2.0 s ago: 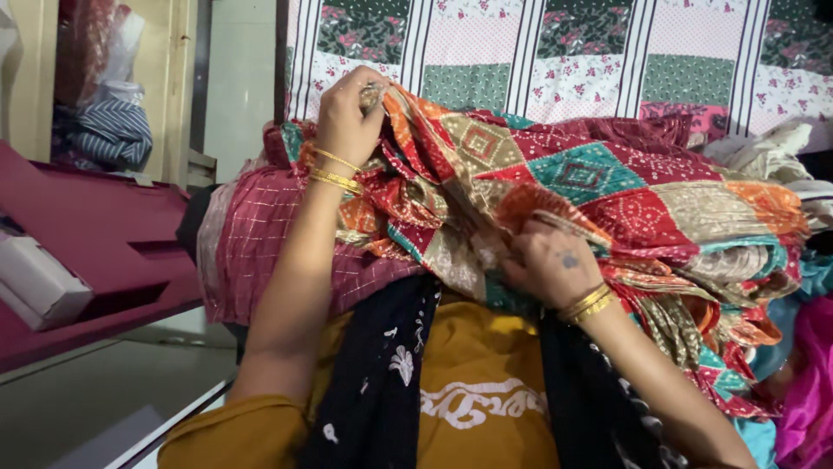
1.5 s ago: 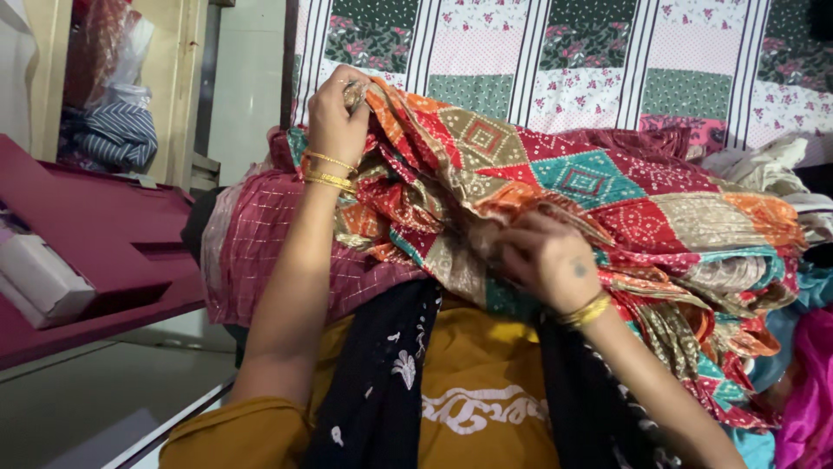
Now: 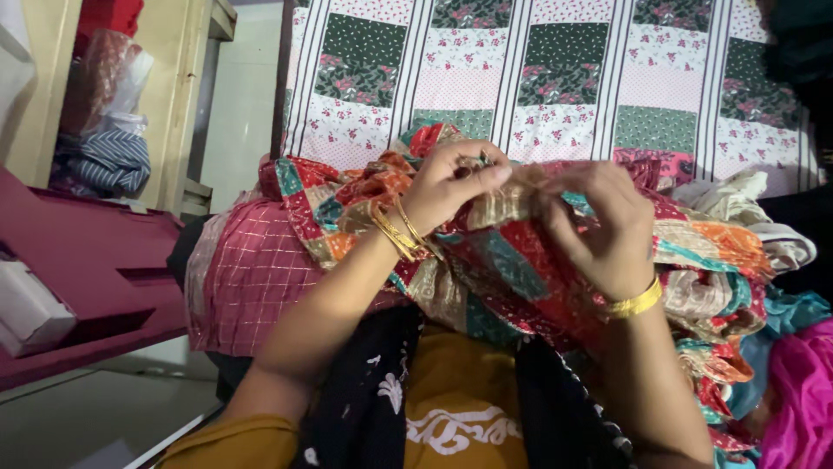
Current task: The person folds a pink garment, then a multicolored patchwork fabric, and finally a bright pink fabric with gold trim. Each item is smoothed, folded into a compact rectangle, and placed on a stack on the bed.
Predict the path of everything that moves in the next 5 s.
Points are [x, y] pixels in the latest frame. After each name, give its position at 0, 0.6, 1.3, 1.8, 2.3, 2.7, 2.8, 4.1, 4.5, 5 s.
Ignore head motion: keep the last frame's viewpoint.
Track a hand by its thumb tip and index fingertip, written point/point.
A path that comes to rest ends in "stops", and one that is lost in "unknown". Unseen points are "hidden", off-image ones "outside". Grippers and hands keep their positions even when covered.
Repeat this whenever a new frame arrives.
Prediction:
multicolored patchwork fabric: [534, 254] [520, 261] [526, 257] [512, 260] [507, 266] [488, 248] [487, 253] [499, 258] [470, 250] [502, 260]
left hand: [506, 174]/[511, 177] [491, 171]/[504, 177] [481, 170]/[501, 171] [427, 149]/[426, 112] [402, 171]/[384, 160] [325, 144]/[313, 153] [372, 181]/[364, 185] [446, 320]/[447, 302] [306, 307]/[331, 304] [326, 297]/[353, 301]
right hand: [547, 201]/[545, 186] [533, 212]/[525, 193] [528, 189]/[528, 180] [511, 210]/[499, 182] [458, 247]/[452, 236] [506, 134]/[518, 136] [478, 175]/[486, 168] [452, 189]/[444, 188] [480, 147]/[478, 142] [437, 188]/[440, 165]

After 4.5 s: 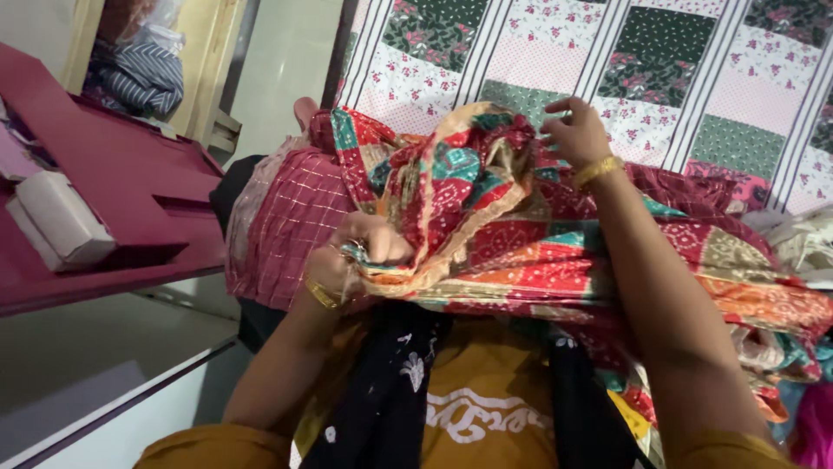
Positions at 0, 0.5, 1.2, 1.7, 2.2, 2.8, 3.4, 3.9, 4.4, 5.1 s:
multicolored patchwork fabric: [534, 248] [543, 257] [546, 259] [545, 255] [547, 255] [546, 254] [514, 236] [536, 225] [524, 222] [545, 184]
left hand: [349, 276]/[370, 275] [364, 266]/[388, 273] [453, 204]/[453, 203] [487, 230]/[478, 227] [486, 232]/[477, 229] [434, 206]/[438, 204] [346, 178]/[346, 163] [366, 215]/[382, 188] [378, 200]/[405, 162] [420, 160]/[426, 118]
right hand: [537, 130]/[535, 124] [481, 165]/[487, 141] [484, 158]/[492, 144] [495, 137]/[489, 147] [484, 160]/[488, 157] [547, 128]/[545, 120] unknown

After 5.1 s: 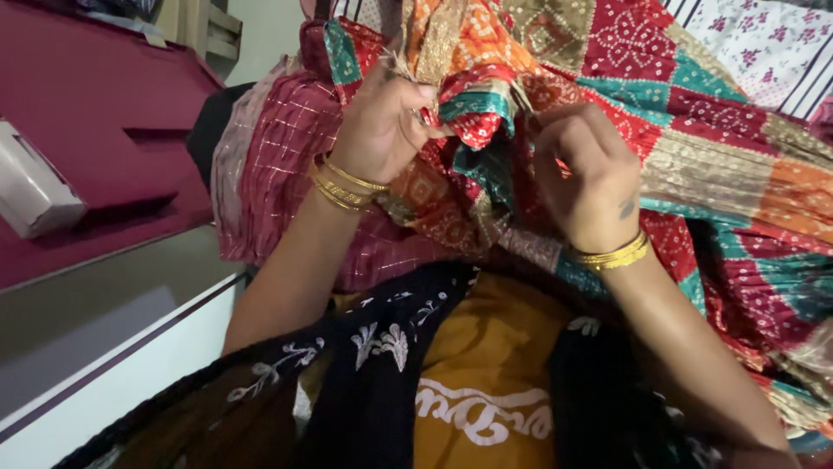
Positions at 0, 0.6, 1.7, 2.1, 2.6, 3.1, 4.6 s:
multicolored patchwork fabric: [599, 117] [642, 139] [633, 168] [642, 163] [595, 116] [647, 86] [553, 41]
left hand: [423, 91]/[429, 28] [463, 79]/outside [396, 10]/outside outside outside outside [339, 80]/[345, 51]
right hand: [539, 144]/[546, 144] [540, 125]/[557, 116] [455, 94]/[506, 48] [563, 66]/[576, 39] [755, 160]/[797, 129] [824, 119]/outside [487, 27]/[447, 50]

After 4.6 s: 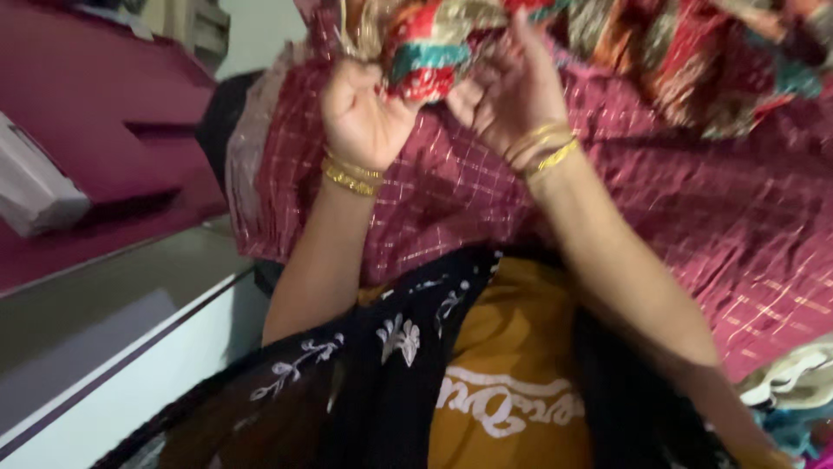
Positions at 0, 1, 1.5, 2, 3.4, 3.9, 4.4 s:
multicolored patchwork fabric: [599, 39] [595, 40] [585, 35] [569, 33] [607, 43] [636, 18] [572, 30]
left hand: [364, 65]/[375, 33] [400, 91]/[413, 12] [403, 95]/[414, 8] [376, 84]/outside [422, 58]/outside [533, 84]/[539, 65] [209, 18]/[217, 24]
right hand: [526, 19]/[477, 40] [520, 35]/[481, 41] [525, 54]/[509, 51] [579, 43]/[559, 29] [774, 85]/[747, 49] [777, 87]/[743, 54] outside

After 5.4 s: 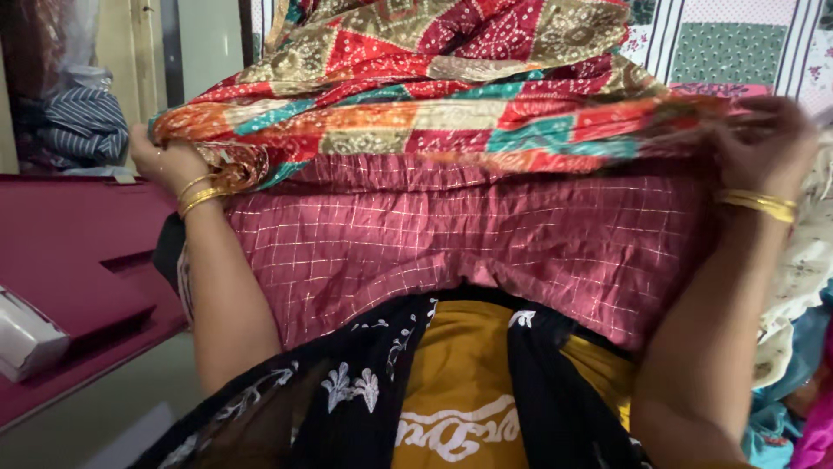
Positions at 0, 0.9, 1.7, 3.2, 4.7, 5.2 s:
multicolored patchwork fabric: [442, 91] [448, 89] [452, 90] outside [461, 70] [455, 81]
left hand: [165, 124]/[161, 130] [315, 143]/[318, 101] [299, 129]/[305, 98] [223, 82]/[231, 54] [210, 135]/[216, 121] [224, 135]/[224, 109]
right hand: [712, 129]/[740, 104] [585, 56]/[586, 41] [683, 69]/[716, 18] [741, 67]/[758, 56] [735, 137]/[732, 125] [719, 127]/[734, 127]

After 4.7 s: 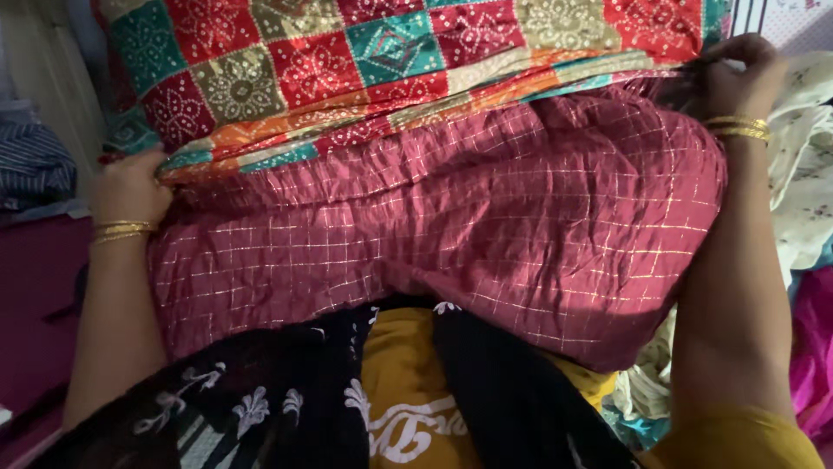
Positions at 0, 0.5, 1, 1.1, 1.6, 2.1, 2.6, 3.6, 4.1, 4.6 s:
multicolored patchwork fabric: [404, 59] [400, 73] [432, 47] [449, 41] [395, 10] [395, 5] outside [426, 9] outside outside
left hand: [161, 177]/[163, 162] [174, 175]/[167, 149] [152, 163]/[139, 160] [140, 123]/[119, 120] [338, 132]/[341, 113] [278, 115]/[255, 90] [203, 64]/[190, 75] outside outside [324, 64]/[320, 61]
right hand: [725, 73]/[718, 60] [706, 65]/[723, 61] [682, 63]/[707, 43] [627, 76]/[648, 36] [272, 74]/[296, 53] [283, 19]/outside [369, 75]/[385, 61] [522, 32]/[522, 24] [611, 30]/[661, 18] outside/[652, 12]

